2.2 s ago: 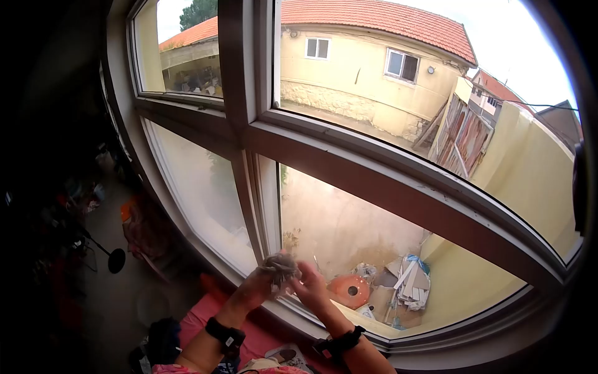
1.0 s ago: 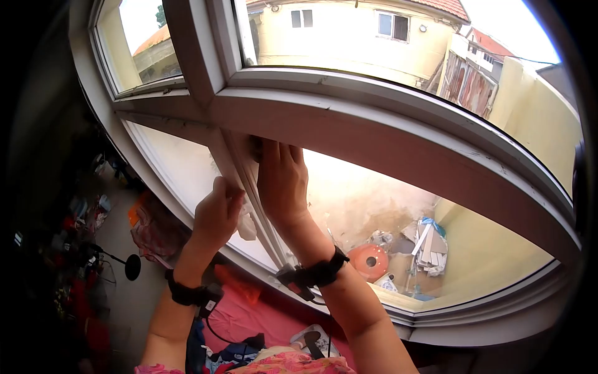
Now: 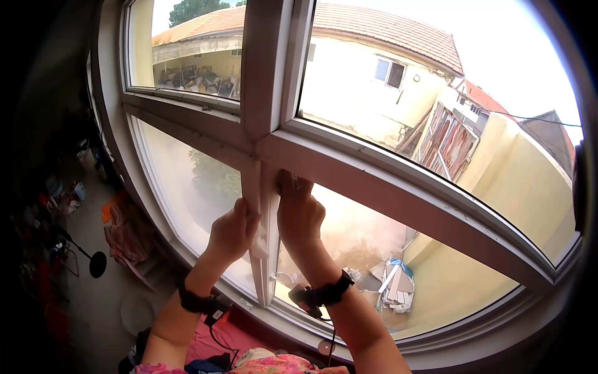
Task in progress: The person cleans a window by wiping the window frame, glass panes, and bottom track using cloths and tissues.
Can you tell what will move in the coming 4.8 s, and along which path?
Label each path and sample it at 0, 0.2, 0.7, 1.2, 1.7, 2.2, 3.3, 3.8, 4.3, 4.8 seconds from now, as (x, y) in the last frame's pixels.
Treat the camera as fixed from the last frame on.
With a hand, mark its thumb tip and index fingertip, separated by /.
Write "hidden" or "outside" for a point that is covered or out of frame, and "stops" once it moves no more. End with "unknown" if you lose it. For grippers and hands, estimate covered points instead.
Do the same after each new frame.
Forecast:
crumpled grey cloth: (285, 180) (285, 199) (285, 181) (291, 187) (280, 239) (285, 229) (420, 252) (502, 292) (390, 258) (448, 254)
white tissue: (259, 246) (259, 246) (259, 244) (260, 245) (256, 245) (256, 244) (261, 242) (250, 238) (241, 231) (238, 228)
left hand: (256, 217)/(246, 211) (256, 216)/(246, 210) (255, 217)/(245, 210) (256, 218)/(246, 212) (253, 218)/(243, 212) (253, 219)/(243, 215) (254, 217)/(246, 211) (243, 211)/(238, 198) (238, 205)/(234, 200) (236, 202)/(233, 198)
right hand: (283, 192)/(284, 177) (283, 203)/(282, 187) (285, 190)/(289, 169) (292, 200)/(289, 182) (280, 247)/(280, 235) (290, 240)/(288, 227) (420, 254)/(428, 250) (501, 297)/(508, 294) (387, 267)/(392, 260) (432, 256)/(443, 247)

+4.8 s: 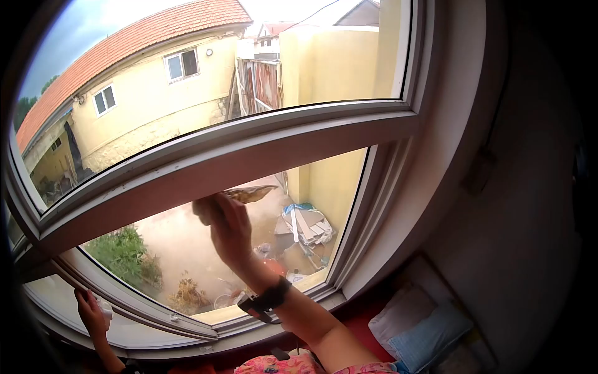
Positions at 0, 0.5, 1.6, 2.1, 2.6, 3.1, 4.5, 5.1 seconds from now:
crumpled grey cloth: (224, 200) (347, 180) (350, 205) (351, 206) (358, 193) (358, 154) (359, 152) (329, 261)
left hand: (86, 291)/(85, 289) (87, 293)/(85, 291) (75, 296)/(69, 289) (83, 295)/(78, 289) (85, 293)/(80, 287) (85, 290)/(81, 285) (85, 290)/(82, 286) (92, 297)/(72, 287)
right hand: (210, 215)/(206, 201) (345, 186)/(350, 178) (352, 209)/(357, 201) (355, 205)/(357, 196) (360, 196)/(359, 187) (366, 150)/(367, 140) (360, 156)/(360, 143) (326, 262)/(330, 256)

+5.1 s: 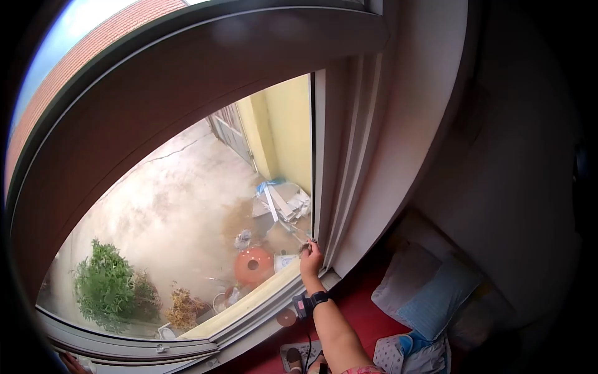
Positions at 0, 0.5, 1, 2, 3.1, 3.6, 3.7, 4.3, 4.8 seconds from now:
crumpled grey cloth: (307, 246) (298, 185) (292, 199) (165, 308) (167, 250) (280, 289) (298, 292) (302, 295) (260, 311)
white tissue: (86, 363) (80, 363) (85, 367) (90, 363) (85, 359) (82, 357) (79, 356) hidden (198, 370)
right hand: (305, 248)/(308, 239) (296, 190)/(303, 177) (290, 202)/(295, 190) (174, 314)/(159, 309) (170, 249)/(156, 243) (283, 289)/(277, 279) (298, 293)/(293, 285) (301, 295)/(298, 287) (258, 310)/(256, 301)

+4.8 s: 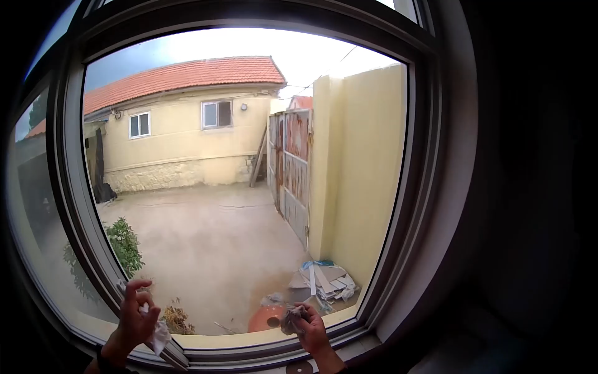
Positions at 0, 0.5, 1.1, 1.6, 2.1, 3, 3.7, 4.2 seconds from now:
crumpled grey cloth: (293, 320) (231, 347) (188, 364) (186, 366) (187, 369) stops
white tissue: (159, 336) (229, 372) outside outside outside outside outside hidden
left hand: (159, 308)/(145, 282) (237, 357)/(239, 351) (184, 365)/(187, 355) (176, 366)/(183, 357) (180, 367)/(186, 358) (183, 370)/(189, 363) (175, 369)/(190, 364) (177, 364)/(190, 364)
right hand: (293, 315)/(294, 304) (243, 353)/(244, 341) outside outside outside outside outside outside

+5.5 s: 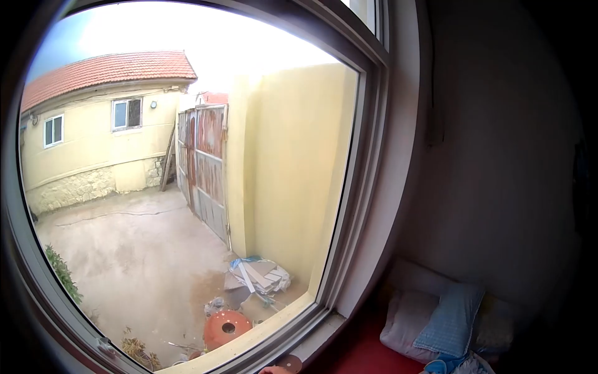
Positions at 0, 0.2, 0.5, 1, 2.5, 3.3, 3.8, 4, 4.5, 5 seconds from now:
crumpled grey cloth: outside (217, 373) (198, 346) outside (85, 307) (119, 337) (100, 322) (112, 339) (98, 330) (116, 349)
white tissue: hidden hidden (214, 362) (246, 330) (376, 193) hidden hidden hidden hidden hidden

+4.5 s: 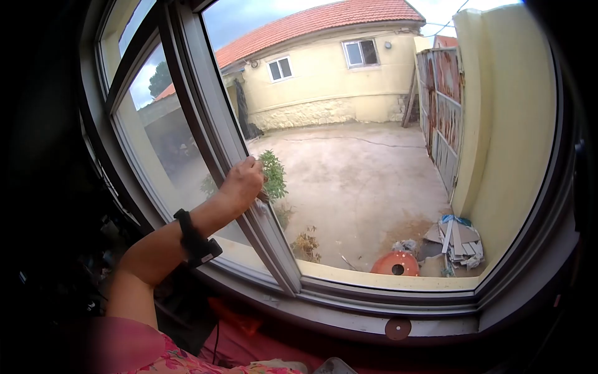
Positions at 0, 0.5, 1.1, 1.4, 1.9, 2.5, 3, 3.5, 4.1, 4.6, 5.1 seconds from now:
crumpled grey cloth: (263, 192) (267, 210) (251, 170) (257, 183) (267, 211) (264, 204) (265, 202) (251, 187) (249, 189) (250, 194) (211, 40)
left hand: (253, 183)/(255, 182) (253, 200)/(254, 195) (239, 172)/(240, 164) (248, 178)/(248, 174) (256, 207)/(256, 203) (259, 198)/(257, 196) (257, 198)/(257, 195) (241, 196)/(245, 190) (233, 195)/(242, 180) (240, 198)/(241, 190) (204, 57)/(206, 38)

